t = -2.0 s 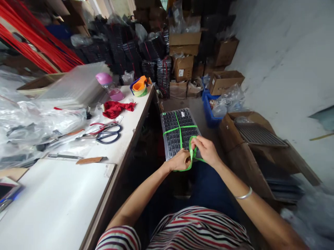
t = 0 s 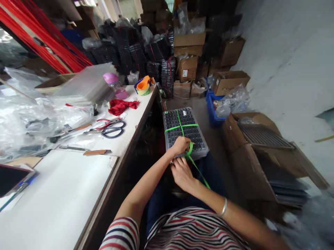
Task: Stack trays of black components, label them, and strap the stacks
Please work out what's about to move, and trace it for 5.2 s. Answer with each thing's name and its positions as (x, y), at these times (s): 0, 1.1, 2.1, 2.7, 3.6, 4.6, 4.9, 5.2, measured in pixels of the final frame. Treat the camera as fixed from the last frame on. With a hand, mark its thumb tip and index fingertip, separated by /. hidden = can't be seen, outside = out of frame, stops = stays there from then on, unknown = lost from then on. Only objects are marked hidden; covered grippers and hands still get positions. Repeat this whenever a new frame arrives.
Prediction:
left hand: (191, 142)/(191, 148) (189, 141)/(191, 147) (184, 152)/(189, 151) (186, 153)/(187, 153) (184, 149)/(185, 152) (189, 144)/(189, 143) (186, 150)/(187, 146) (184, 152)/(190, 152)
right hand: (177, 167)/(173, 167) (189, 155)/(187, 157) (190, 148)/(191, 151) (186, 150)/(189, 155) (192, 156)/(197, 159) (189, 158)/(186, 152) (188, 149)/(187, 151) (189, 152)/(188, 155)

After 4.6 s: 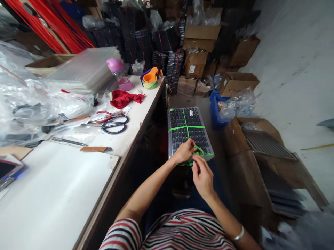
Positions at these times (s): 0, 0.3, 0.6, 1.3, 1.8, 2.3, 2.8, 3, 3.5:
left hand: (197, 149)/(196, 147) (192, 154)/(194, 150) (190, 156)/(196, 156) (191, 157)/(190, 156) (188, 159)/(189, 164) (191, 161)/(190, 167) (195, 162)/(190, 163) (196, 162)/(192, 166) (189, 162)/(188, 166)
right hand: (197, 164)/(194, 158) (195, 153)/(193, 156) (195, 156)/(194, 159) (197, 152)/(194, 149) (197, 149)/(195, 149) (196, 149)/(194, 151) (196, 156)/(197, 158) (202, 157)/(200, 158) (200, 155)/(198, 157)

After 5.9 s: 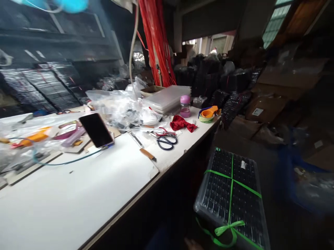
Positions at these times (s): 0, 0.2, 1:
stack of black component trays with green strap: (232, 194) (232, 194) (229, 188)
dark-handled scissors: (164, 140) (164, 140) (257, 246)

